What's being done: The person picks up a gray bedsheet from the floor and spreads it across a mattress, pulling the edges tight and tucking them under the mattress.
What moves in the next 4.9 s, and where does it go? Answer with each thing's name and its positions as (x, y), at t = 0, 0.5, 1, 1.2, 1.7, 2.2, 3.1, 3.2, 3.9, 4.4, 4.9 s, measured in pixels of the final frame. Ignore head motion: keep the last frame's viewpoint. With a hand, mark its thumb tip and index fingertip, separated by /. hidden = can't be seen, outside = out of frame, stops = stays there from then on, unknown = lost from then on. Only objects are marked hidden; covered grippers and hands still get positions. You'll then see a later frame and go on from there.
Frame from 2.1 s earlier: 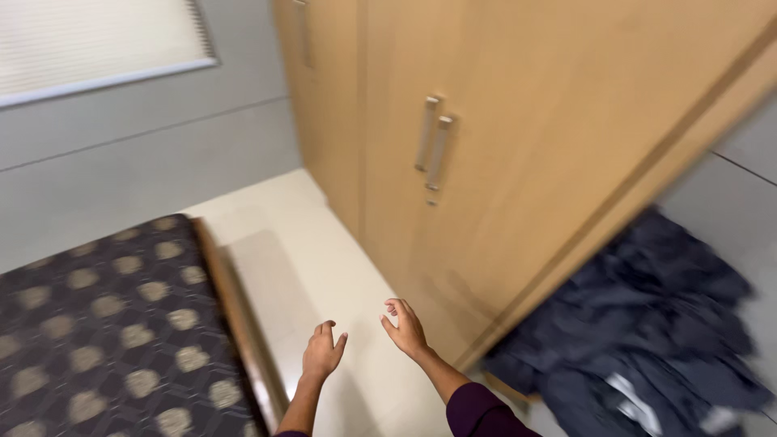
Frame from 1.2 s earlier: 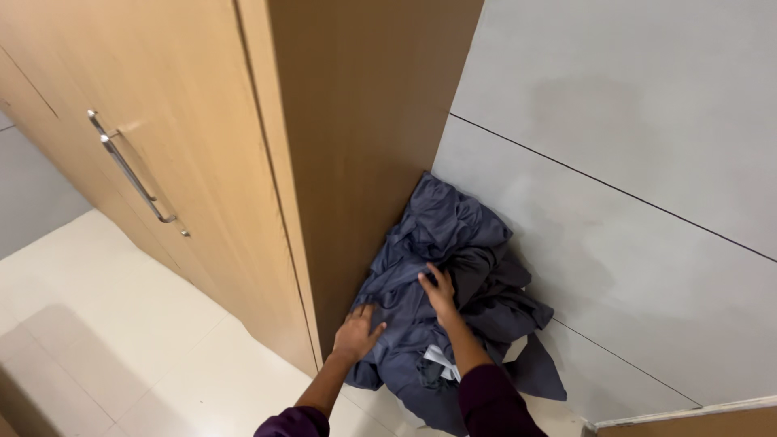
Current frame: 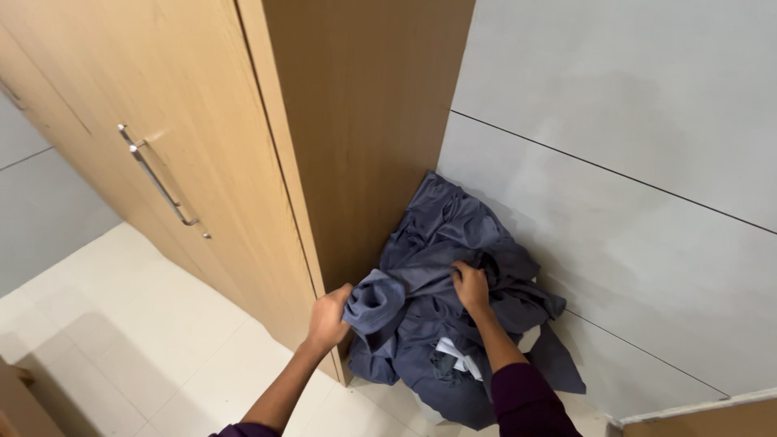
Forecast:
dark blue-gray bedsheet: (447, 285) (455, 283) (437, 292) (427, 294) (423, 297) (329, 316) outside outside hidden outside outside
left hand: (361, 303)/(352, 296) (373, 300)/(379, 278) (346, 293)/(351, 271) (375, 319)/(367, 260) (339, 294)/(330, 260) (199, 309)/(178, 274) outside outside unknown
right hand: (450, 269)/(452, 259) (411, 294)/(416, 274) (435, 288)/(435, 275) (396, 301)/(388, 279) (443, 306)/(469, 258) (424, 301)/(424, 279) (218, 361)/(215, 353) (179, 361)/(176, 353) outside outside outside

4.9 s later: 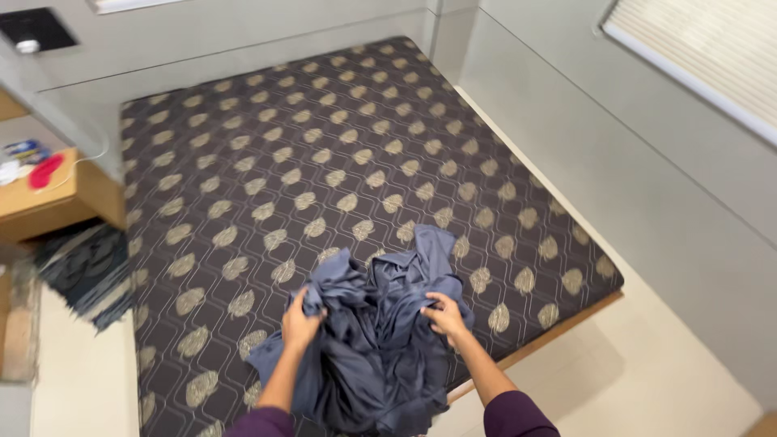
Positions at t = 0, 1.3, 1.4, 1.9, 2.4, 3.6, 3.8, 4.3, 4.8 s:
dark blue-gray bedsheet: (370, 340) (406, 376) (415, 399) outside outside outside outside outside outside
left hand: (326, 312)/(304, 288) (416, 398)/(397, 390) (422, 408)/(401, 396) outside outside outside outside outside outside
right hand: (422, 312)/(426, 297) (399, 426)/(398, 407) outside/(415, 424) outside outside outside outside outside unknown

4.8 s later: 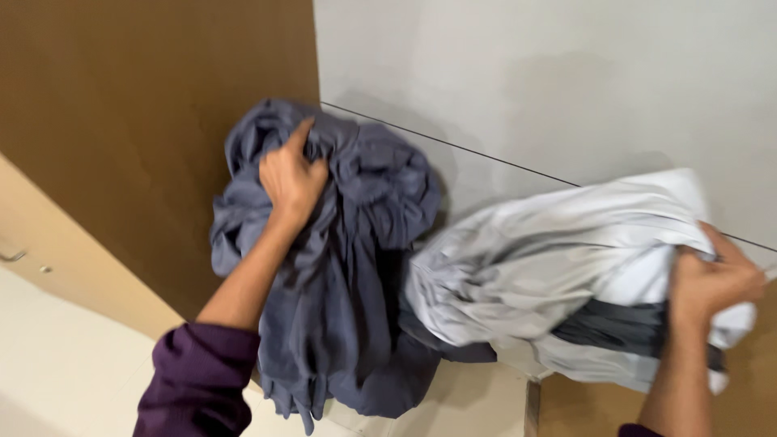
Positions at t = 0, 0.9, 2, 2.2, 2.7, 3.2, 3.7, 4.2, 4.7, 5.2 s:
dark blue-gray bedsheet: (328, 249) (385, 201) hidden hidden hidden hidden hidden hidden hidden hidden
gray and white fitted sheet: (571, 279) (586, 272) (161, 320) (28, 356) outside outside outside (101, 361) (121, 356) (115, 352)
left hand: (313, 161)/(311, 122) (434, 228)/(440, 169) (189, 284)/(180, 254) (93, 337)/(62, 308) outside (102, 366)/(73, 390) (108, 353)/(92, 375) (160, 414)/(151, 425) (197, 401)/(190, 419) (173, 346)/(155, 361)
right hand: (692, 252)/(700, 227) (661, 229)/(671, 210) (250, 188)/(240, 157) (124, 180)/(111, 153) outside (82, 276)/(32, 265) (133, 276)/(76, 281) (152, 256)/(130, 264) (148, 236)/(130, 239) (106, 201)/(93, 194)

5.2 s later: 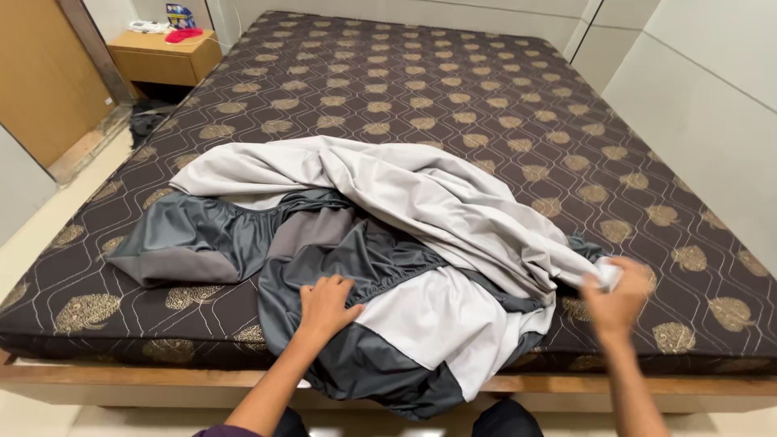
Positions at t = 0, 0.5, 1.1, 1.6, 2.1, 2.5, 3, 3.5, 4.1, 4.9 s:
gray and white fitted sheet: (370, 255) (375, 261) (367, 268) (391, 248) (386, 231) (385, 232) (393, 225) (391, 212) (411, 230) (436, 212)
left hand: (361, 309)/(352, 284) (326, 310)/(323, 301) (287, 345)/(282, 338) (290, 290)/(278, 292) (288, 282)/(279, 269) (282, 284)/(278, 269) (282, 282)/(279, 263) (277, 283)/(274, 265) (285, 276)/(280, 260) (277, 89)/(254, 69)
right hand: (594, 276)/(608, 266) (455, 281)/(454, 262) (444, 348)/(444, 316) (544, 150)/(549, 146) (357, 228)/(356, 199) (337, 219)/(335, 212) (354, 173)/(360, 134) (377, 78)/(392, 50) (383, 235)/(381, 224) (445, 264)/(445, 248)

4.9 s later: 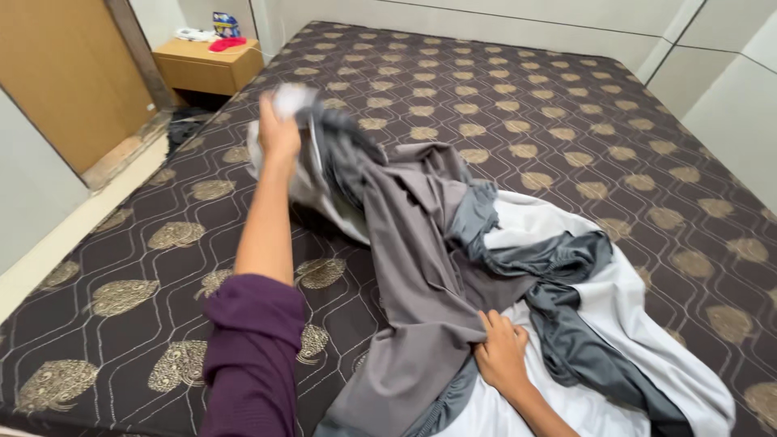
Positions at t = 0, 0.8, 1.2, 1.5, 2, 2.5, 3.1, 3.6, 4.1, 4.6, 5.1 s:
gray and white fitted sheet: (467, 279) (411, 307) (442, 312) (429, 324) (415, 332) (434, 331) (408, 336) (407, 330) (405, 307) (419, 298) (405, 276)
left hand: (304, 131)/(282, 109) (308, 334)/(311, 322) (426, 284)/(435, 260) (415, 377)/(417, 338) (309, 411)/(300, 376) (296, 362)/(254, 328) (113, 330)/(114, 347) (301, 337)/(285, 305) (119, 318)/(116, 294) (341, 251)/(338, 218) (256, 101)/(221, 54)
right hand: (474, 340)/(476, 319) (439, 385)/(460, 340) (434, 413)/(433, 398) outside outside outside/(611, 421) (662, 367)/(668, 344) (437, 330)/(450, 285) (623, 289)/(627, 268) (484, 279)/(497, 239) (494, 253)/(499, 232)

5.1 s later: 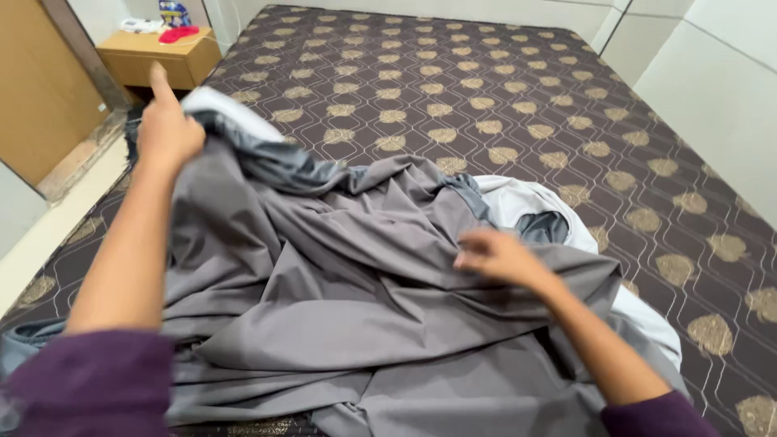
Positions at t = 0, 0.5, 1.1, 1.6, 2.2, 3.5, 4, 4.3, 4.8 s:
gray and white fitted sheet: (376, 285) (384, 291) (408, 272) (387, 291) (362, 331) (337, 372) (354, 332) (376, 288) (376, 235)
left hand: (196, 115)/(147, 65) (330, 263)/(351, 225) (355, 146)/(359, 119) (272, 389)/(284, 358) outside/(285, 427) outside (152, 395)/(157, 329) (223, 339)/(230, 293) (261, 245)/(261, 226)
right hand: (464, 258)/(470, 234) (490, 294)/(493, 261) (594, 149)/(619, 130) (551, 405)/(555, 393) outside outside/(487, 415) (476, 423)/(476, 409) (495, 336)/(498, 327) (486, 238)/(487, 225)

